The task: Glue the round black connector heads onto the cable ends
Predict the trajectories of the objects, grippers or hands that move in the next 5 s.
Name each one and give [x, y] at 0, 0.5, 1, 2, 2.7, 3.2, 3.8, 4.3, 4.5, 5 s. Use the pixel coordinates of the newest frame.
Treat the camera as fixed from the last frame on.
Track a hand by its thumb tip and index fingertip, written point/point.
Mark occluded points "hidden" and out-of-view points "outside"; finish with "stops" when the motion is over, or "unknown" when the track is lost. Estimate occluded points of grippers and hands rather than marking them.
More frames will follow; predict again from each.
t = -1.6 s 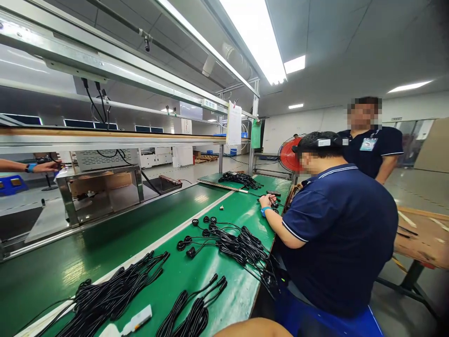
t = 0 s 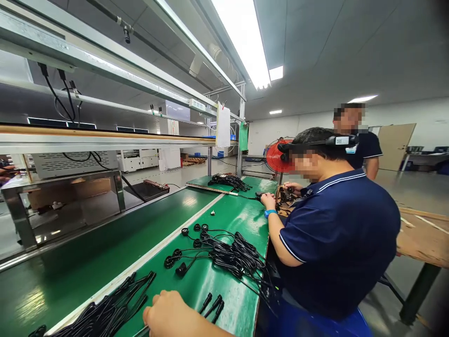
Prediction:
right hand: [149, 334]/[151, 322] outside unknown

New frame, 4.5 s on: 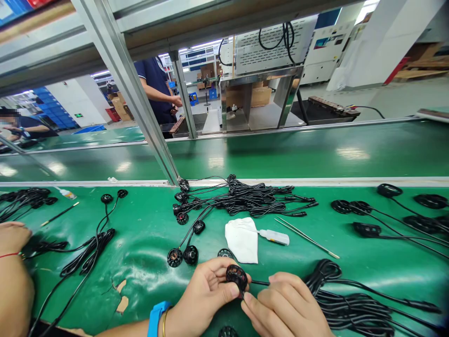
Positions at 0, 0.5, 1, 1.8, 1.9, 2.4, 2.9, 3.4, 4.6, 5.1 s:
round black connector head with cable: [236, 277] [235, 278] [237, 280] [237, 283] [238, 284] [239, 288] [238, 286] [236, 282] [231, 269] [231, 270]
small white glue bottle: [275, 237] [275, 237] [275, 237] [290, 224] [293, 223] [285, 228] [283, 234] [284, 231] [297, 259] [294, 264]
left hand: [244, 289]/[244, 279] [243, 292]/[244, 275] [244, 299]/[242, 270] [247, 301]/[246, 277] [248, 304]/[247, 280] [250, 310]/[249, 287] [249, 305]/[248, 284] [247, 298]/[246, 277] [239, 279]/[235, 261] [240, 278]/[237, 262]
right hand: [253, 299]/[248, 305] [256, 293]/[253, 300] [258, 294]/[256, 295] [284, 223]/[276, 223] [287, 220]/[278, 220] [274, 233]/[274, 221] [273, 237]/[272, 228] [274, 234]/[273, 225] [284, 257]/[279, 256] [279, 265]/[274, 260]

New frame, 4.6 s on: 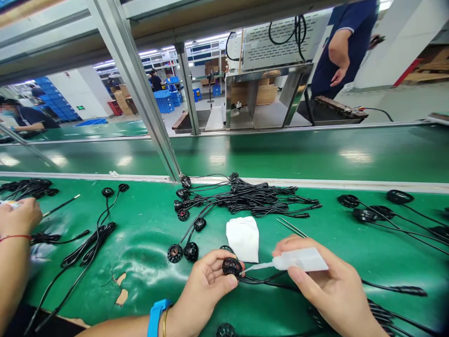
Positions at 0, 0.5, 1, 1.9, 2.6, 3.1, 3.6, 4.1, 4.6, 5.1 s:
round black connector head with cable: [232, 268] [232, 268] [232, 270] [233, 275] [232, 273] [234, 278] [235, 293] [236, 297] [235, 294] [232, 277]
small white glue bottle: [302, 260] [298, 266] [301, 231] [276, 235] stops
left hand: [240, 277]/[236, 259] [241, 277]/[238, 260] [241, 280]/[237, 262] [246, 291]/[242, 270] [243, 286]/[243, 265] [240, 292]/[244, 274] [237, 302]/[247, 285] [239, 304]/[253, 288] [235, 299]/[252, 291] [233, 289]/[245, 273]
right hand: [289, 259]/[282, 256] [282, 266]/[277, 261] [289, 232]/[288, 223] [252, 283]/[246, 285] [250, 283]/[250, 288] [254, 287]/[252, 300] [251, 296]/[256, 310] [255, 298]/[255, 309] [252, 294]/[254, 306] [250, 287]/[248, 292]

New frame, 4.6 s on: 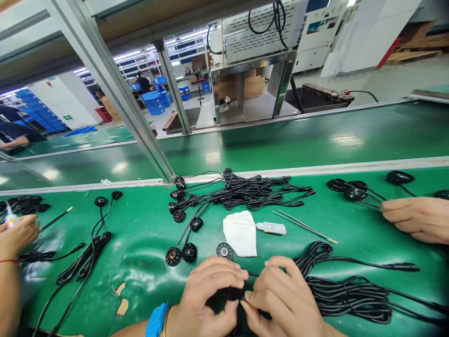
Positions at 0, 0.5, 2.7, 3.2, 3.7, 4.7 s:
round black connector head with cable: [233, 293] [230, 275] hidden hidden [220, 258] [228, 269]
left hand: [234, 298]/[248, 289] [232, 287]/[242, 270] unknown
right hand: [250, 290]/[252, 303] [248, 283]/[246, 289] unknown

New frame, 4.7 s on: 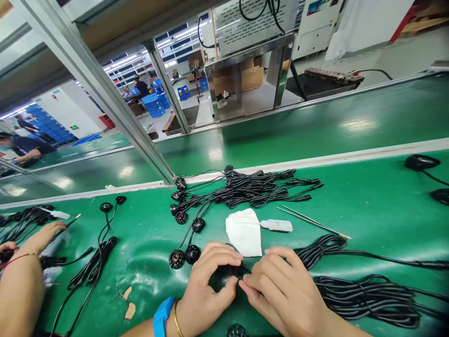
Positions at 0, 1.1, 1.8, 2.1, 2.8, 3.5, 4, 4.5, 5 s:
round black connector head with cable: [230, 272] [226, 262] [224, 256] [220, 255] stops
left hand: [235, 276]/[243, 265] [233, 266]/[237, 256] [224, 270]/[236, 257] [231, 278]/[235, 254] [185, 256]/[180, 247] [173, 228]/[174, 231] [168, 222]/[168, 220] [177, 239]/[173, 232] [177, 198]/[174, 192]
right hand: [248, 277]/[248, 284] [249, 296]/[249, 295] [254, 298]/[253, 308] [262, 222]/[262, 223] [263, 195]/[257, 198] [254, 192]/[247, 193] [253, 191]/[250, 196] [249, 180]/[247, 180] [237, 183]/[241, 186]

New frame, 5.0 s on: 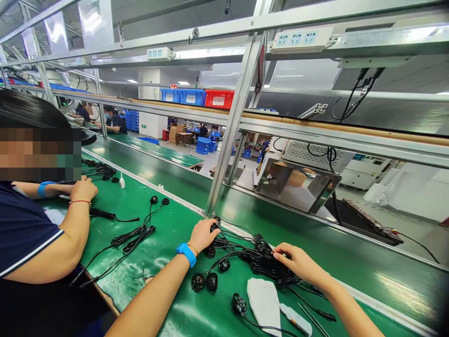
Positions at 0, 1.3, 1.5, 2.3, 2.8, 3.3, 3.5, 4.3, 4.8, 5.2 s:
round black connector head with cable: [215, 227] [242, 250] [257, 297] [280, 312] [283, 318] [285, 320] [282, 319] [274, 309] [278, 308] [276, 312]
left hand: [219, 229]/[217, 223] [247, 262]/[245, 244] [264, 317]/[268, 293] [289, 330]/[287, 303] [285, 333]/[294, 314] [286, 317]/[290, 312] [285, 313]/[290, 312] [280, 319]/[284, 301] [281, 309]/[282, 297] [277, 302]/[280, 307]
right hand: [274, 252]/[274, 258] outside outside outside/[297, 335] outside [305, 336]/[301, 330] outside/[293, 323] outside/[281, 315] [304, 336]/[297, 334] outside

